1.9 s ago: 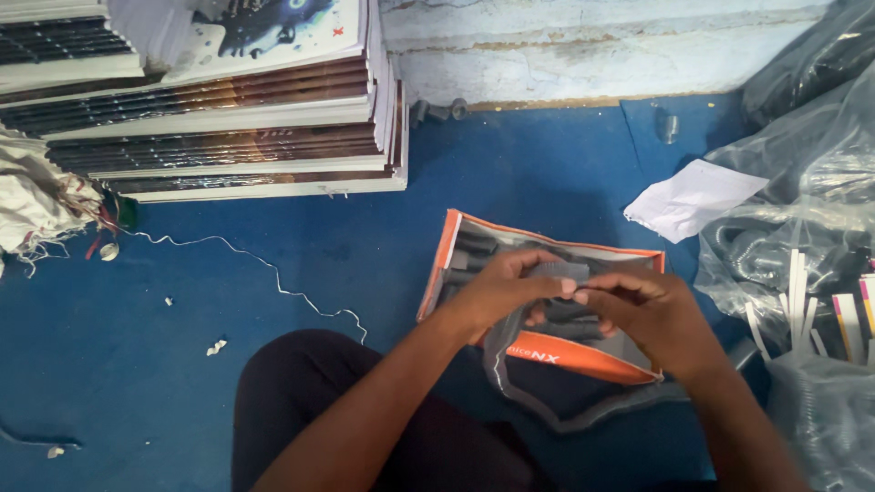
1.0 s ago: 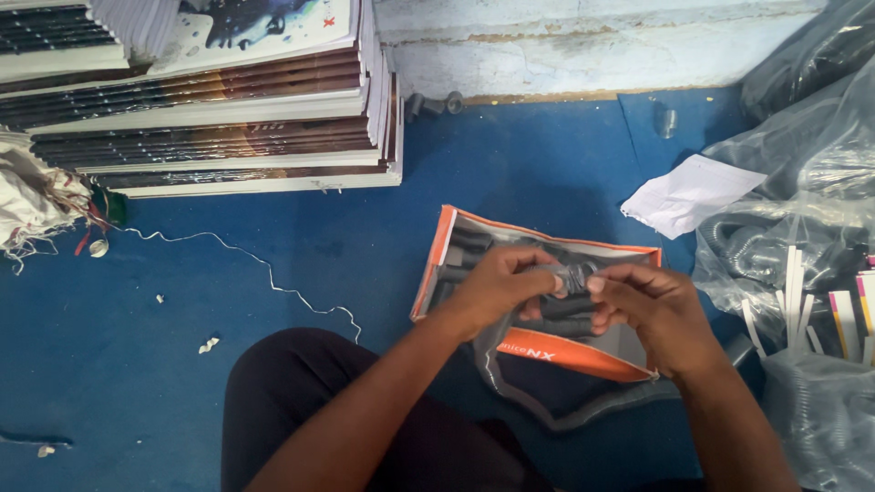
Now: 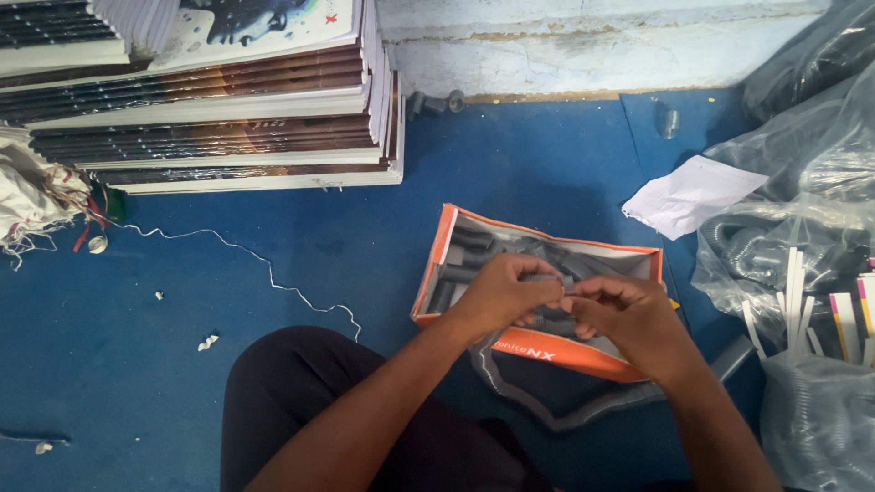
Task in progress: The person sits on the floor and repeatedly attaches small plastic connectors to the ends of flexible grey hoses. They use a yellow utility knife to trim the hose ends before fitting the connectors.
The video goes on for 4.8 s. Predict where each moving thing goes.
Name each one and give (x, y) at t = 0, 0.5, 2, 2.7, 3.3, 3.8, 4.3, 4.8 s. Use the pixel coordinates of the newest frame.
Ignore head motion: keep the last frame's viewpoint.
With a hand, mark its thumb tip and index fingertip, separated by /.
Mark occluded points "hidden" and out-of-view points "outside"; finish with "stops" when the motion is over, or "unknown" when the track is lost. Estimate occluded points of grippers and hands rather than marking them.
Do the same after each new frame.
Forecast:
dark grey tubular connector: (569, 287) (582, 280) (590, 291) (586, 292) (593, 292) (596, 288) (587, 295) (599, 292)
left hand: (559, 289)/(562, 288) (567, 276)/(570, 278) (570, 285)/(573, 289) (564, 289)/(565, 289) (576, 291)/(575, 293) (564, 286)/(572, 285) (570, 295)/(570, 289) (577, 292)/(577, 289)
right hand: (570, 305)/(563, 296) (596, 290)/(589, 283) (589, 308)/(587, 277) (583, 317)/(576, 267) (582, 310)/(579, 278) (591, 305)/(585, 276) (573, 317)/(568, 273) (584, 311)/(581, 280)

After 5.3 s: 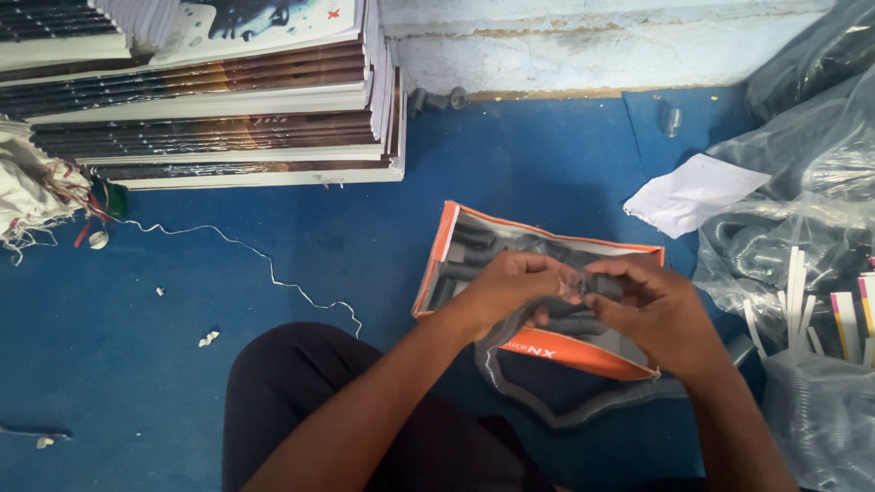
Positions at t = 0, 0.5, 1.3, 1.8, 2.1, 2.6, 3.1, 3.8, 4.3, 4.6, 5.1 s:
left hand: (565, 286)/(574, 282) (568, 292)/(570, 288) (571, 284)/(575, 277) (567, 290)/(568, 272) (572, 291)/(569, 274) (577, 289)/(574, 276) (566, 283)/(569, 263) (574, 290)/(572, 274) stops
right hand: (594, 303)/(589, 273) (581, 314)/(574, 272) (596, 303)/(595, 270) (580, 311)/(578, 275) (572, 313)/(571, 275) (591, 297)/(592, 270) (592, 295)/(590, 265) (577, 305)/(578, 272) (592, 297)/(595, 268) (592, 299)/(590, 271) (579, 313)/(572, 274)

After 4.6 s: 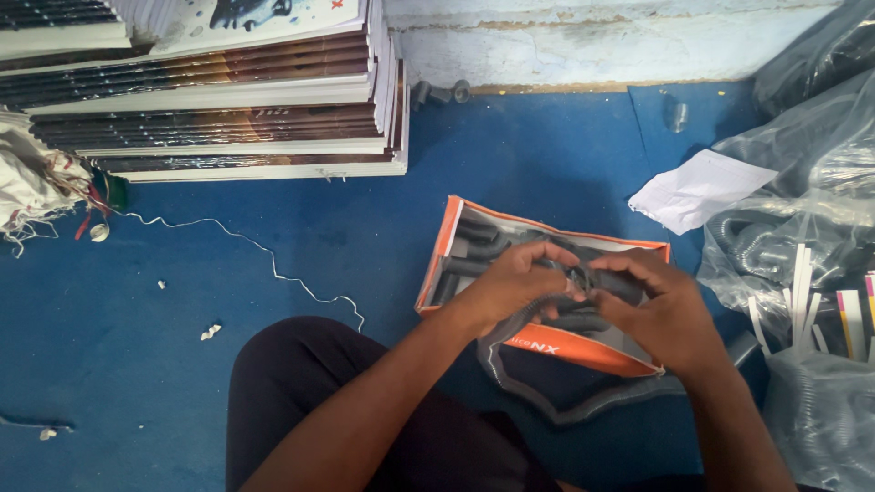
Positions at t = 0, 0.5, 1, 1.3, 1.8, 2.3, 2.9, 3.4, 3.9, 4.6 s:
left hand: (572, 286)/(575, 266) (574, 290)/(575, 268) (588, 292)/(583, 274) (577, 288)/(578, 271) (573, 292)/(574, 272) (576, 292)/(576, 278) (580, 288)/(582, 286) (571, 288)/(570, 292) (573, 289)/(574, 291) (574, 290)/(578, 293)
right hand: (596, 298)/(593, 269) (583, 312)/(576, 272) (588, 306)/(584, 274) (610, 298)/(611, 268) (590, 312)/(581, 275) (580, 310)/(575, 272) (610, 299)/(608, 269) (585, 312)/(579, 275) (579, 310)/(575, 275) (606, 299)/(603, 268)

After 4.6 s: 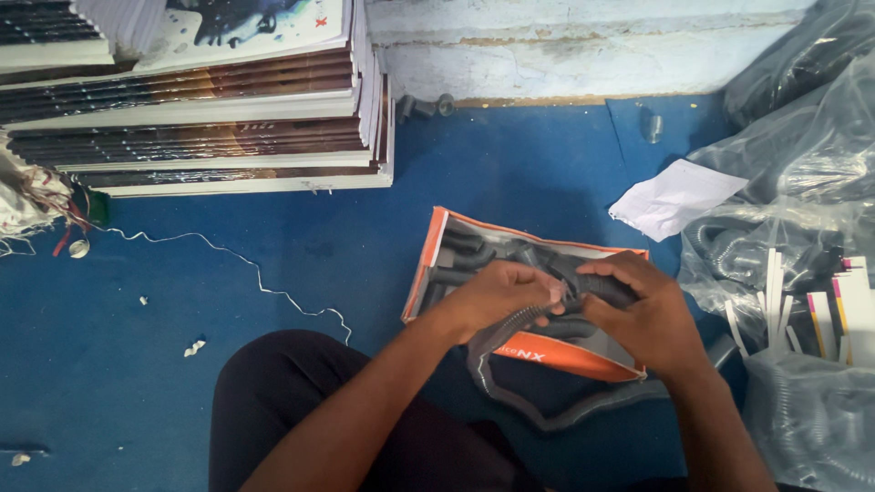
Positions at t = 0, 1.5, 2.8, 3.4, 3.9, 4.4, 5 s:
dark grey tubular connector: (603, 288) (599, 292) (583, 303) (601, 293) (580, 301) (584, 303) (596, 278)
right hand: (586, 302)/(583, 272) (583, 306)/(579, 279) (560, 318)/(556, 285) (584, 308)/(582, 279) (557, 320)/(557, 284) (560, 318)/(557, 289) (578, 292)/(585, 255)

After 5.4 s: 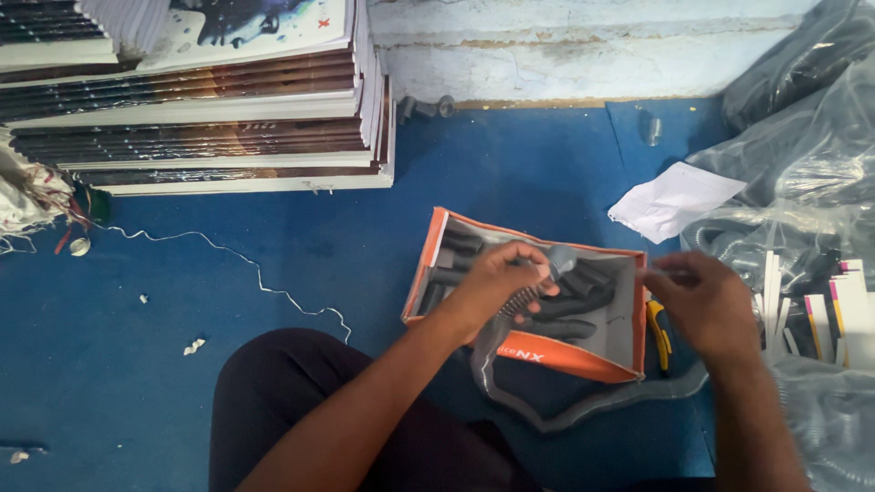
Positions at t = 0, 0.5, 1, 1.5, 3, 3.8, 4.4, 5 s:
dark grey tubular connector: (562, 260) (562, 268) (564, 267) (559, 265) (522, 252) (529, 264) (532, 265) hidden
yellow and black utility knife: (659, 332) (653, 309) (673, 291) (646, 278) (576, 318) (602, 306) (676, 298) (661, 324)
left hand: (544, 269)/(548, 267) (538, 267)/(539, 269) (538, 266)/(542, 266) (538, 265)/(540, 267) (535, 272)/(533, 268) (528, 268)/(521, 274) (531, 293)/(523, 271) (531, 276)/(544, 256)
right hand: (646, 278)/(657, 272) (639, 315)/(657, 328) (669, 315)/(665, 295) (638, 299)/(638, 293) (575, 330)/(588, 311) (586, 312)/(610, 291) (648, 307)/(664, 308) (647, 283)/(675, 265)

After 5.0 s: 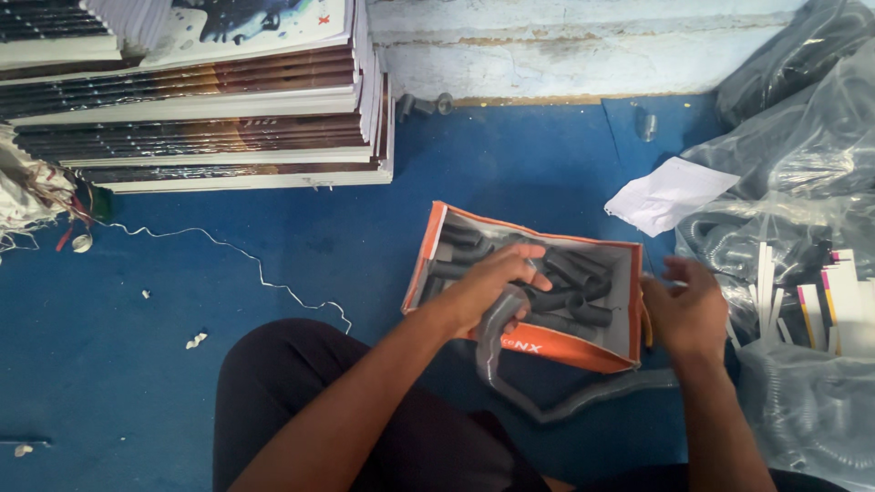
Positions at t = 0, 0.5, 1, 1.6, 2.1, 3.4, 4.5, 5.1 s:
left hand: (527, 271)/(540, 252) (530, 251)/(543, 257) (559, 301)/(553, 270) (552, 287)/(550, 277) (547, 280)/(552, 268) (552, 292)/(551, 295) (551, 292)/(551, 294) (557, 284)/(562, 288)
right hand: (642, 279)/(669, 261) (522, 322)/(527, 300) (582, 277)/(574, 287) (564, 295)/(558, 287) (587, 281)/(575, 276) (555, 311)/(557, 280) (555, 314)/(555, 277) (584, 299)/(584, 275)

